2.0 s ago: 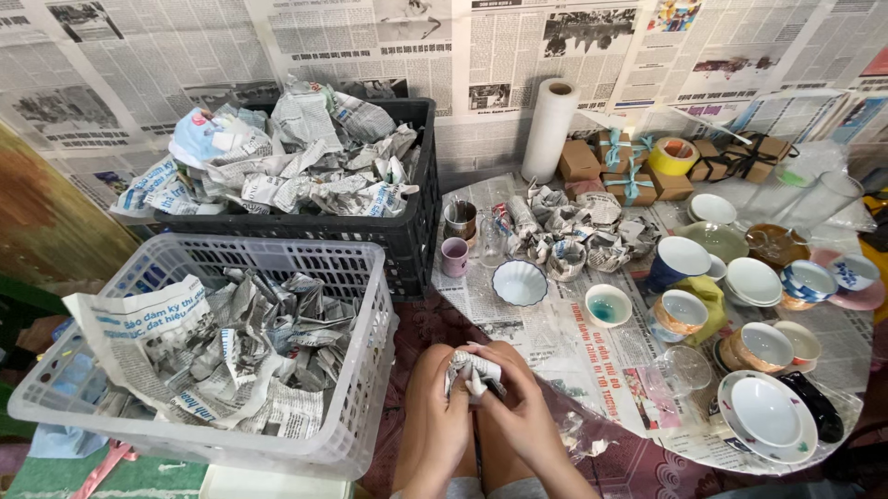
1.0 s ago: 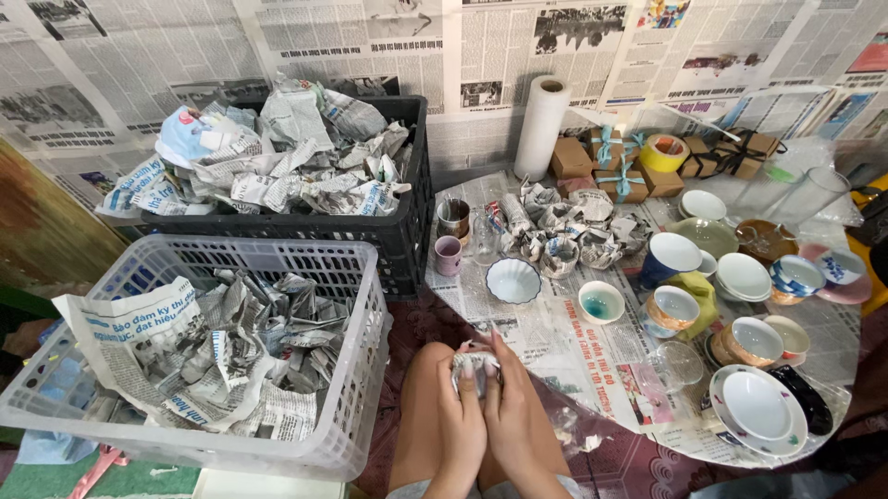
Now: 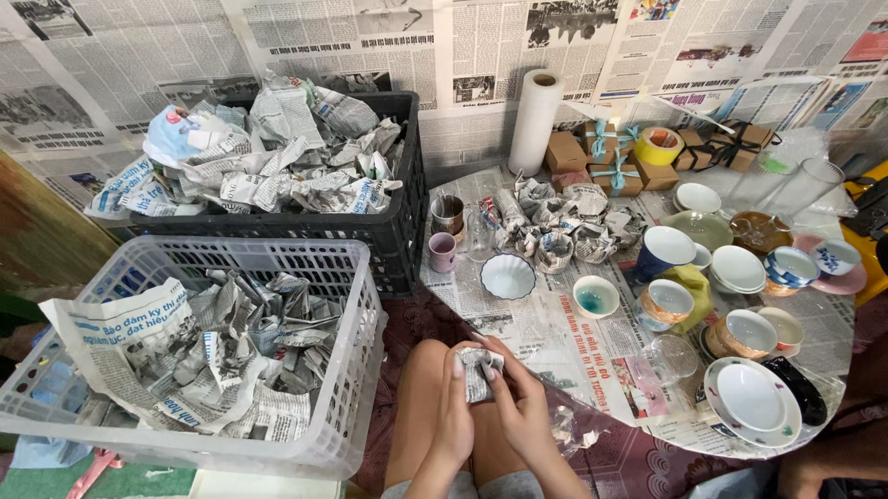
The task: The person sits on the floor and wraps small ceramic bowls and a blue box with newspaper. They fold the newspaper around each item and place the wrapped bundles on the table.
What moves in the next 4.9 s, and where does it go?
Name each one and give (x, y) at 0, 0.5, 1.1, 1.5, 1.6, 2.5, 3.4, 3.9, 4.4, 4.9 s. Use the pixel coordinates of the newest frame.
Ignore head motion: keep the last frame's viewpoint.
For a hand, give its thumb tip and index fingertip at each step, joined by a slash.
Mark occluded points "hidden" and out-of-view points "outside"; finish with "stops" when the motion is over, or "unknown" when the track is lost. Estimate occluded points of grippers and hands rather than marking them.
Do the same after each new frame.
newspaper-wrapped small bundle: (477, 373) (477, 375) (476, 376) (482, 374) (484, 374) (480, 370) (489, 374) (505, 364) (517, 359) (530, 342)
left hand: (451, 367)/(476, 351) (465, 360)/(478, 346) (454, 358)/(475, 353) (469, 365)/(478, 353) (471, 368)/(477, 351) (458, 348)/(481, 346) (478, 353)/(490, 349) (504, 359)/(504, 341) (529, 353)/(526, 336) (527, 330)/(530, 332)
right hand: (490, 376)/(487, 343) (492, 379)/(478, 357) (484, 394)/(474, 364) (491, 380)/(498, 336) (495, 377)/(494, 343) (506, 362)/(513, 327) (489, 412)/(487, 341) (516, 392)/(506, 337) (505, 379)/(500, 332) (518, 369)/(520, 304)

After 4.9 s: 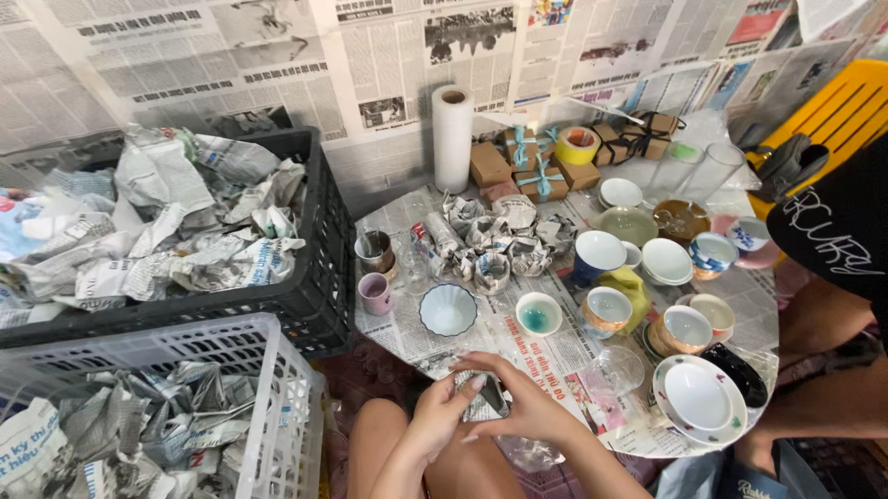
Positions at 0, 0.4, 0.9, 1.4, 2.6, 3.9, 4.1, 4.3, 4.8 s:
newspaper-wrapped small bundle: (481, 396) (492, 378) (499, 365) (502, 351) (516, 332) (531, 245) stops
left hand: (477, 380)/(482, 377) (494, 375)/(500, 358) (498, 349)/(504, 344) (498, 337)/(503, 333) (508, 319)/(514, 315) (490, 289)/(488, 276) (476, 306)/(478, 294) (463, 326)/(464, 313) (208, 428)/(217, 389)
right hand: (471, 439)/(464, 361) (496, 376)/(489, 342) (509, 345)/(489, 338) (497, 382)/(506, 314) (524, 325)/(521, 309) (527, 265)/(546, 238) (527, 303)/(543, 272) (502, 331)/(519, 299) (305, 388)/(296, 353)

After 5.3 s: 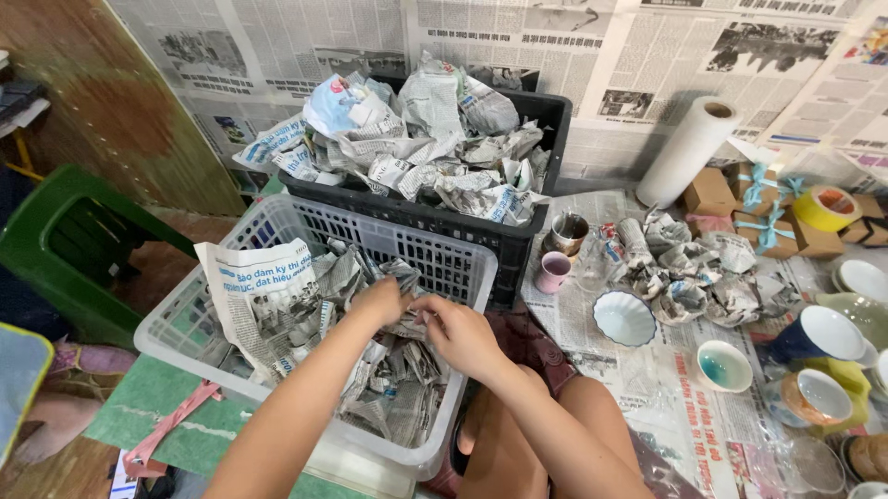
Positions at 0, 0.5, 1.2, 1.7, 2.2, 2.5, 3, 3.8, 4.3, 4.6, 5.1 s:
newspaper sheet with blue headline: (400, 284) (403, 279) (600, 361) (694, 418) (670, 455) (666, 468) (663, 441) (638, 421) (619, 437) (620, 428) (621, 425)
left hand: (412, 299)/(391, 287) (390, 287)/(387, 283) (557, 396)/(551, 405) (624, 413)/(629, 412) (605, 415)/(610, 420) (616, 421)/(611, 406) (603, 414)/(601, 406) (571, 439)/(585, 415) (643, 486)/(659, 439) (663, 488)/(669, 426) (670, 476)/(676, 415)
right hand: (430, 321)/(416, 308) (451, 300)/(447, 284) (656, 386)/(649, 375) (736, 463)/(727, 456) (731, 497)/(734, 495) (730, 498)/(699, 477) (712, 481)/(714, 473) (709, 458)/(713, 461) (687, 401)/(688, 403) (689, 409)/(695, 404) (711, 435)/(710, 424)

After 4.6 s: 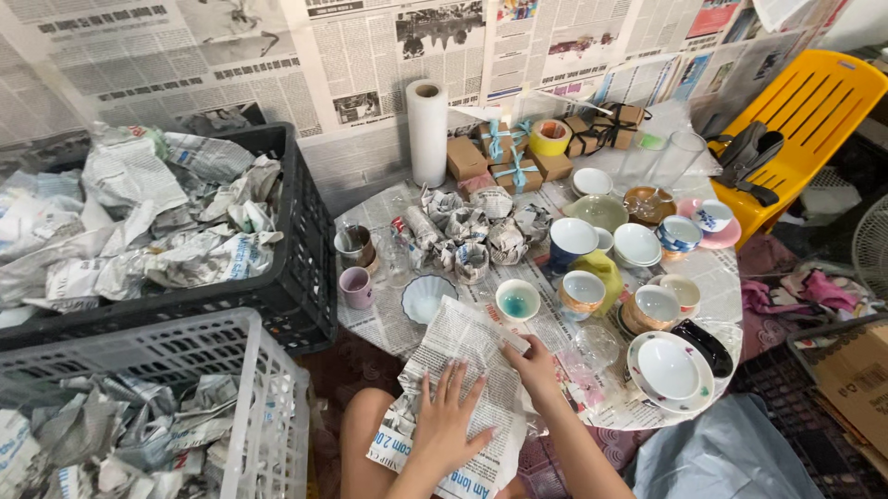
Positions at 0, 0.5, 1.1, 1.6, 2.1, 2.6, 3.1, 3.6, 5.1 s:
newspaper sheet with blue headline: (455, 395) (456, 392) (428, 406) (428, 402) (427, 388) (426, 400) (417, 416) (414, 413) (390, 422)
small orange ceramic bowl with white inside: (581, 291) (581, 291) (581, 291) (581, 291) (576, 287) (573, 278) (443, 374) (424, 410) (403, 438)
left hand: (495, 429)/(481, 373) (500, 414)/(485, 360) (474, 416)/(445, 370) (470, 415)/(445, 370) (476, 404)/(460, 366) (479, 412)/(456, 372) (470, 424)/(439, 379) (377, 396)/(334, 377) (332, 400)/(332, 400)
right hand: (503, 346)/(510, 337) (524, 357)/(525, 347) (569, 389)/(604, 385) (550, 348)/(558, 332) (568, 309)/(580, 298) (563, 306)/(577, 300) (465, 394)/(453, 392) (442, 438)/(446, 422) (438, 455)/(429, 439)

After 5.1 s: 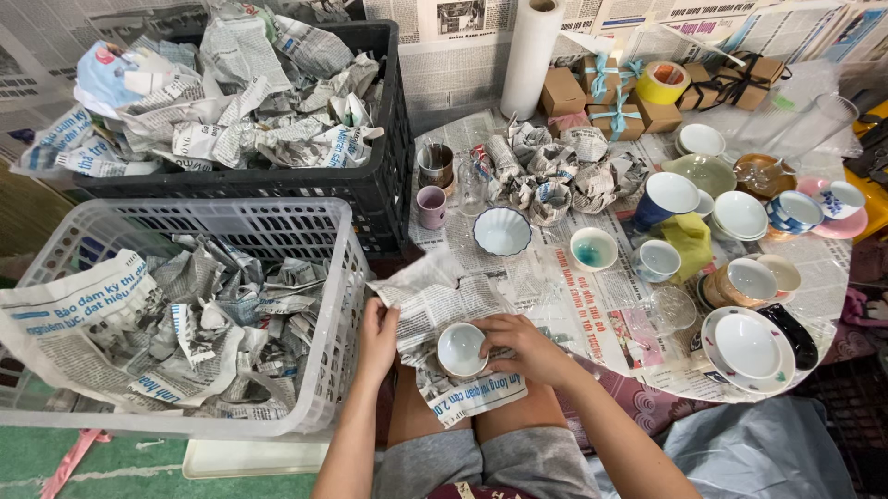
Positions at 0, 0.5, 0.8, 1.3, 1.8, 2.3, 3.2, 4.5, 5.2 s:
newspaper sheet with blue headline: (447, 337) (463, 365) (472, 359) (467, 362) (455, 364) (453, 366) (453, 343) (450, 348) (457, 345)
left hand: (397, 306)/(397, 306) (448, 356)/(446, 327) (467, 360)/(463, 332) (465, 355)/(466, 336) (458, 354)/(463, 335) (457, 357)/(450, 334) (470, 359)/(463, 350) (435, 360)/(429, 357) (450, 340)/(456, 331)
right hand: (491, 374)/(486, 357) (485, 363)/(480, 344) (487, 357)/(482, 314) (495, 345)/(500, 341) (512, 368)/(483, 329) (478, 362)/(471, 349) (474, 351)/(470, 338) (470, 355)/(467, 351) (466, 348)/(468, 345)

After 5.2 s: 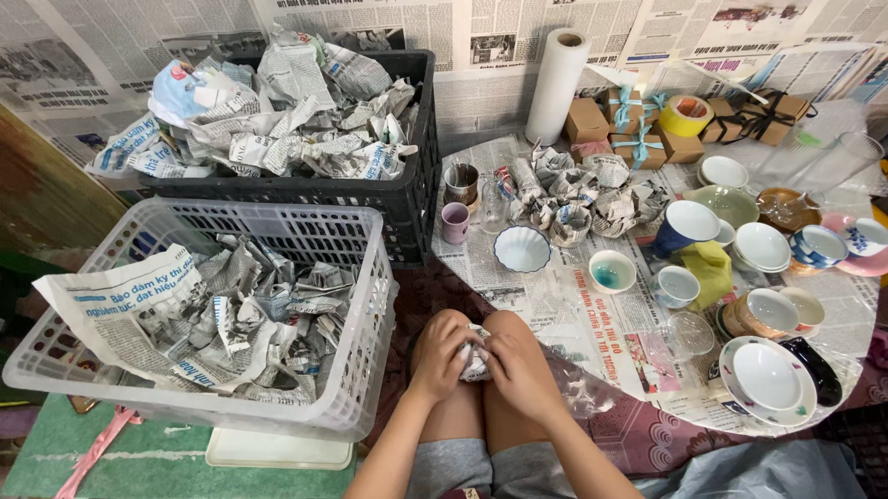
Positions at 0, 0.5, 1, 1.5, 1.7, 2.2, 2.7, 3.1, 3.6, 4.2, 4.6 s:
newspaper sheet with blue headline: (473, 353) (475, 354) (480, 353) (469, 360) (467, 357) (471, 364) (473, 356) (484, 355) (505, 368) (519, 367) (532, 364)
left hand: (466, 347)/(473, 340) (479, 350)/(473, 342) (470, 352)/(477, 323) (442, 333)/(446, 321) (424, 359)/(426, 347) (472, 391)/(467, 375) (470, 364)/(466, 360) (483, 343)/(476, 351) (503, 345)/(493, 352) (508, 333)/(505, 335) (524, 357)/(529, 339)
right hand: (482, 357)/(484, 354) (485, 357)/(484, 352) (481, 374)/(484, 363) (482, 387)/(479, 377) (482, 383)/(481, 375) (484, 388)/(485, 382) (479, 377)/(475, 365) (486, 350)/(490, 349) (523, 333)/(529, 352) (535, 333)/(536, 357) (545, 332)/(545, 356)

